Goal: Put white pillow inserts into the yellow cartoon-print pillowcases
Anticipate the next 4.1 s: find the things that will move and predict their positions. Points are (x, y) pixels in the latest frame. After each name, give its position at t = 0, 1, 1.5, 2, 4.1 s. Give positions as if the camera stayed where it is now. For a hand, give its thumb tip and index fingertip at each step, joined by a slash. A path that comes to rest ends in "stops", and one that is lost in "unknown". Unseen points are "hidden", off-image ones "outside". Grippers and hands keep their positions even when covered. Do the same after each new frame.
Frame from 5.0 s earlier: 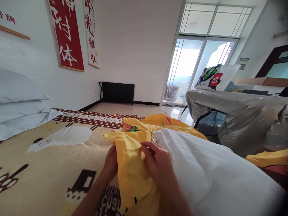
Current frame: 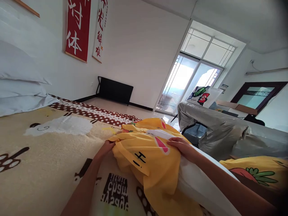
yellow cartoon-print pillowcase: (146, 159) (148, 166) (148, 176) (150, 165) (146, 165)
white pillow insert: (200, 180) (197, 162) (196, 163) (198, 163) (205, 166)
left hand: (121, 142)/(121, 140) (126, 131)/(132, 131) (131, 138)/(130, 139) (137, 139)/(137, 136) (143, 195)/(134, 210)

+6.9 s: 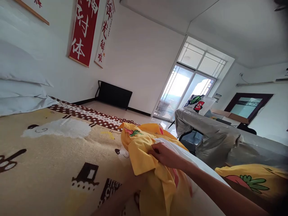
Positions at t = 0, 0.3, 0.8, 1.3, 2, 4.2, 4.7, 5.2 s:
yellow cartoon-print pillowcase: (151, 166) (156, 161) (161, 157) (151, 170) (145, 170) (134, 169) (128, 167) (136, 161)
white pillow insert: (200, 174) (204, 192) (208, 198) (207, 172) (202, 173) (185, 160) (176, 181) (186, 165)
left hand: (150, 162)/(149, 162) (146, 150)/(144, 158) (152, 164)/(148, 171) (142, 148)/(133, 166) (136, 145)/(131, 155) unknown
right hand: (149, 152)/(159, 155) (159, 140)/(155, 137) (163, 128)/(163, 129) (146, 141)/(152, 150) (140, 142)/(147, 149) (175, 174)/(169, 172) (146, 173)/(147, 175) (155, 151)/(150, 152)

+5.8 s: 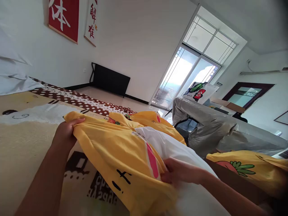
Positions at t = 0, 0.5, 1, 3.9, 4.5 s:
yellow cartoon-print pillowcase: (124, 153) (128, 145) (132, 137) (124, 128) (111, 130)
white pillow insert: (180, 159) (189, 165) (201, 173) (187, 175) (189, 177)

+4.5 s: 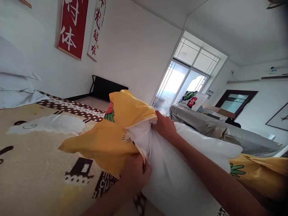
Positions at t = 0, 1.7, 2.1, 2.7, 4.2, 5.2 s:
yellow cartoon-print pillowcase: (115, 135) (175, 135) (153, 135) (114, 134) (125, 153) (131, 149)
white pillow insert: (180, 171) (201, 192) (178, 186) (194, 158) (172, 155) (169, 153)
left hand: (145, 162)/(145, 167) (174, 200)/(165, 204) (156, 190)/(153, 186) (167, 202)/(172, 198) (102, 153)/(101, 154) (102, 159)/(99, 160)

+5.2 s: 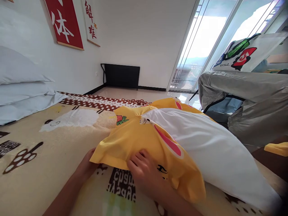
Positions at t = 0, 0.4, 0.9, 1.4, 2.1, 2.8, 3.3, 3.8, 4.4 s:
white pillow insert: (200, 147) (200, 147) (204, 149) (207, 150) (204, 146) (205, 148) (204, 147) (203, 148) (201, 147)
left hand: (108, 155)/(106, 154) (107, 151)/(109, 146) (107, 156)/(112, 150) (104, 152)/(108, 150) (107, 156)/(107, 152) (107, 160)/(111, 155) (104, 159)/(106, 153) (106, 162)/(107, 155) (96, 146)/(99, 140)
right hand: (135, 166)/(133, 172) (141, 170)/(137, 174) (143, 171)/(139, 174) (108, 154)/(106, 154) (112, 153)/(112, 155) (115, 151)/(116, 154) (110, 157)/(114, 157) (119, 169)/(116, 169) (120, 161)/(116, 162)

